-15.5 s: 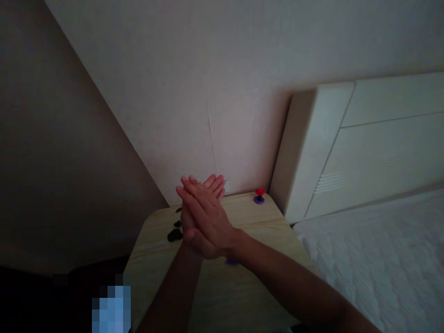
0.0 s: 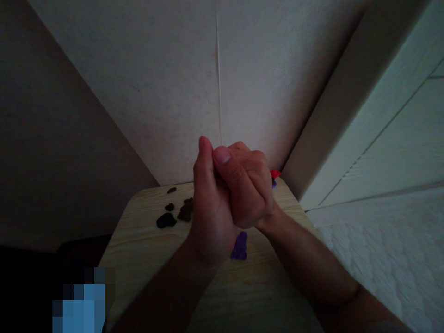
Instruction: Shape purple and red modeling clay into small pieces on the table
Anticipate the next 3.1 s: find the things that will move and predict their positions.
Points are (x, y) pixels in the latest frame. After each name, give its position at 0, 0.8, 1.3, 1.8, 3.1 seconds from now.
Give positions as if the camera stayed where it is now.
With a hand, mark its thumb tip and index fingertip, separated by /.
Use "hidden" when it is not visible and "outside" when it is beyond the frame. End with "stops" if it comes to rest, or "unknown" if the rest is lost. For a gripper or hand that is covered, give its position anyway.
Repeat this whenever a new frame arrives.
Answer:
left hand: (209, 133)/(241, 170) (214, 140)/(244, 140) (217, 146)/(241, 147) (207, 140)/(242, 161) (207, 143)/(238, 151)
right hand: (211, 149)/(229, 190) (247, 126)/(205, 125) (202, 154)/(183, 147) (185, 166)/(202, 192) (176, 172)/(199, 193)

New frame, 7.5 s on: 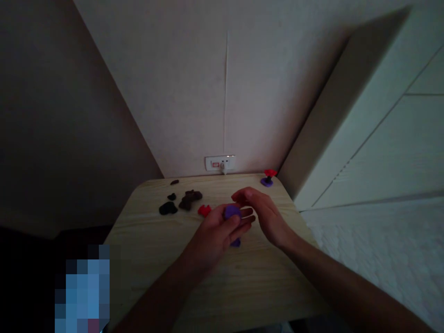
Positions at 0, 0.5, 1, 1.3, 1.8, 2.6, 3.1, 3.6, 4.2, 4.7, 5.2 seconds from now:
rounded piece of purple modeling clay: (232, 213) (230, 217) (229, 219) (229, 220) (230, 223) (230, 220) (230, 216) (230, 218) (231, 221) (232, 225) (230, 220)
left hand: (245, 215)/(246, 207) (234, 221)/(228, 213) (233, 225)/(229, 216) (229, 218)/(229, 215) (229, 220)/(229, 220) (231, 220)/(231, 220) (230, 219)/(229, 217) (229, 219)/(229, 217) (233, 224)/(232, 221) (231, 226)/(233, 226) (233, 224)/(229, 221)
right hand: (244, 190)/(234, 200) (232, 218)/(230, 214) (230, 221)/(232, 220) (231, 219)/(232, 220) (231, 222)/(231, 222) (231, 220)/(233, 220) (233, 217)/(233, 216) (233, 217)/(233, 218) (230, 226)/(233, 223) (235, 219)/(232, 230) (230, 232)/(232, 224)

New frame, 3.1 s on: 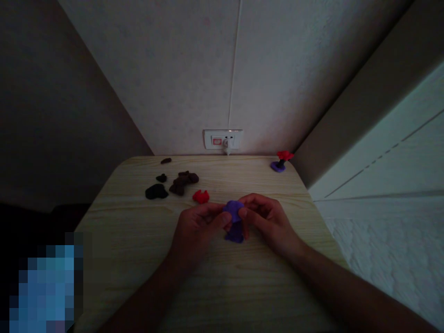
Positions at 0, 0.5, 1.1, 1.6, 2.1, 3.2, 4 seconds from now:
rounded piece of purple modeling clay: (233, 210) (232, 211) (233, 216) (236, 223) (233, 215) (232, 209) (236, 217)
left hand: (233, 213)/(231, 210) (231, 213)/(231, 209) (237, 221)/(235, 216) (234, 225)/(237, 222) (236, 221)/(231, 215) (233, 215)/(226, 208) (237, 220)/(226, 205)
right hand: (237, 213)/(237, 210) (238, 213)/(237, 211) (233, 225)/(236, 219) (240, 216)/(235, 229) (232, 233)/(235, 220) (234, 224)/(239, 206) (238, 207)/(233, 217)

